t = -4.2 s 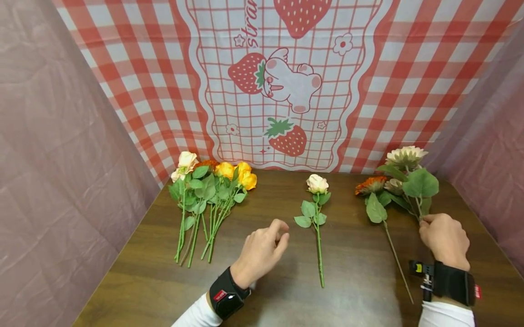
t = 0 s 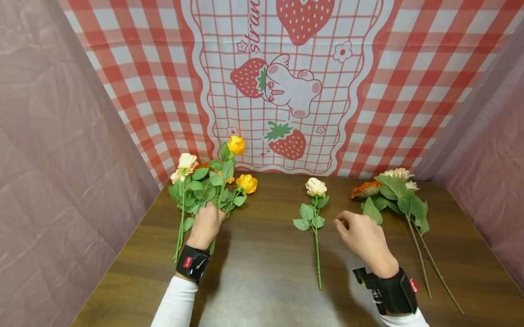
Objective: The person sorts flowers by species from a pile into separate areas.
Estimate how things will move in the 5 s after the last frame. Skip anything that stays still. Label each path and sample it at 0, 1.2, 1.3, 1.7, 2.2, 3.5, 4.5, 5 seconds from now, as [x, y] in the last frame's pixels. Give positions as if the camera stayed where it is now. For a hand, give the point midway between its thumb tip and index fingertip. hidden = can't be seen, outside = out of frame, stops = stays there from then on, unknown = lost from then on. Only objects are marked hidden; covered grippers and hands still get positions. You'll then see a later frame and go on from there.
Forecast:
yellow rose: [222, 193] [293, 206] [295, 207] [295, 217] [294, 224] stops
left hand: [222, 214] [291, 240] [292, 240] [287, 232] [284, 230] [244, 214] [216, 225] [218, 221]
right hand: [339, 221] [291, 234] [293, 235] [298, 238] [300, 241] [303, 236] stops

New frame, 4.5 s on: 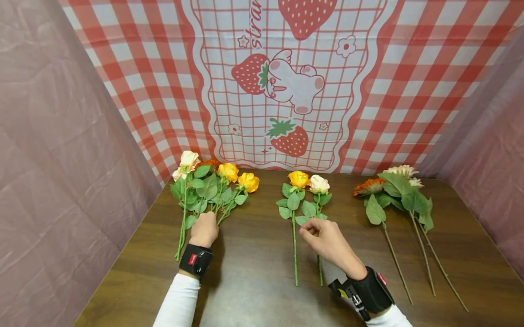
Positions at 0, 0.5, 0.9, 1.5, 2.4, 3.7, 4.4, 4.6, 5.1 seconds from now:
yellow rose: [219, 207] [219, 193] [232, 177] [277, 184] [295, 207] [291, 219] stops
left hand: [219, 223] [220, 219] [234, 209] [275, 226] [295, 241] [293, 243] [294, 243] [293, 243] [253, 219]
right hand: [304, 231] [304, 232] [300, 234] [293, 229] [298, 229] [298, 233] [298, 239] [301, 239] [299, 227]

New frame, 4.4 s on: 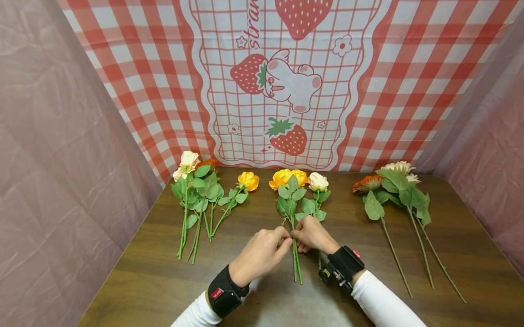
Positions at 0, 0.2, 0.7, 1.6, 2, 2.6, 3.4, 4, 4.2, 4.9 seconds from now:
short yellow rose: [229, 204] [229, 204] [229, 204] [231, 205] [238, 196] [291, 203] [299, 205] [298, 211] stops
left hand: [294, 240] [293, 239] [254, 216] [227, 219] [239, 214] [284, 226] [296, 236] [297, 238] stops
right hand: [299, 236] [301, 236] [299, 224] [303, 226] [300, 226] [289, 224] [299, 221] [299, 221] [298, 226] [295, 229]

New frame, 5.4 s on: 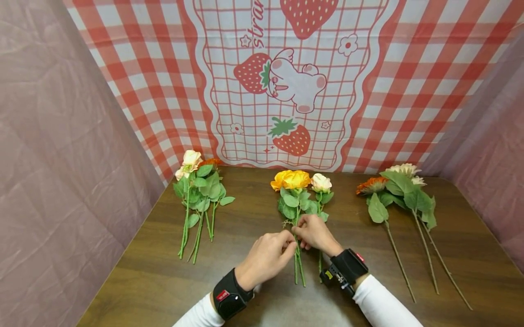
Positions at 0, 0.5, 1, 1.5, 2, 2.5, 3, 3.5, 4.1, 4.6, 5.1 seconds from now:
short yellow rose: [296, 215] [275, 223] [273, 223] [272, 224] [274, 221] stops
cream rose with bud: [188, 201] [188, 201] [188, 201] [188, 201] [188, 201] [188, 201] [187, 201] [182, 200] [198, 184] [250, 180] [296, 194]
left hand: [299, 243] [296, 241] [289, 239] [288, 242] [285, 238] [237, 213] [189, 223] [188, 221] [204, 208] [249, 212] [281, 231]
right hand: [298, 230] [297, 233] [295, 239] [285, 240] [283, 241] [293, 239] [308, 237] [311, 237] [309, 238] [297, 231] [292, 229]

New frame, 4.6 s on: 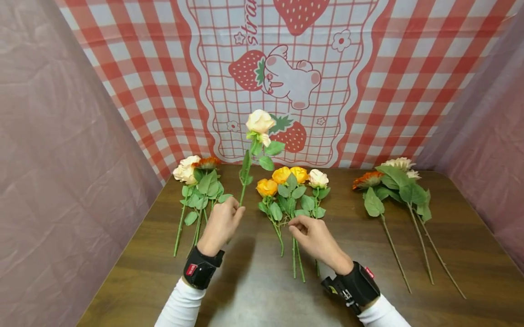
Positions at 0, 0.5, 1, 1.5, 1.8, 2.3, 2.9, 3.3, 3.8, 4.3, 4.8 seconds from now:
cream rose with bud: [246, 177] [291, 190] [304, 193] [306, 195] [309, 197] [313, 207] stops
left hand: [247, 209] [278, 227] [293, 240] [298, 243] [299, 243] [300, 244] [300, 246] [300, 247] [281, 229] [210, 214] [203, 220]
right hand: [294, 227] [289, 224] [292, 225] [300, 222] [308, 221] [317, 224] [315, 227] [318, 228] [314, 224] stops

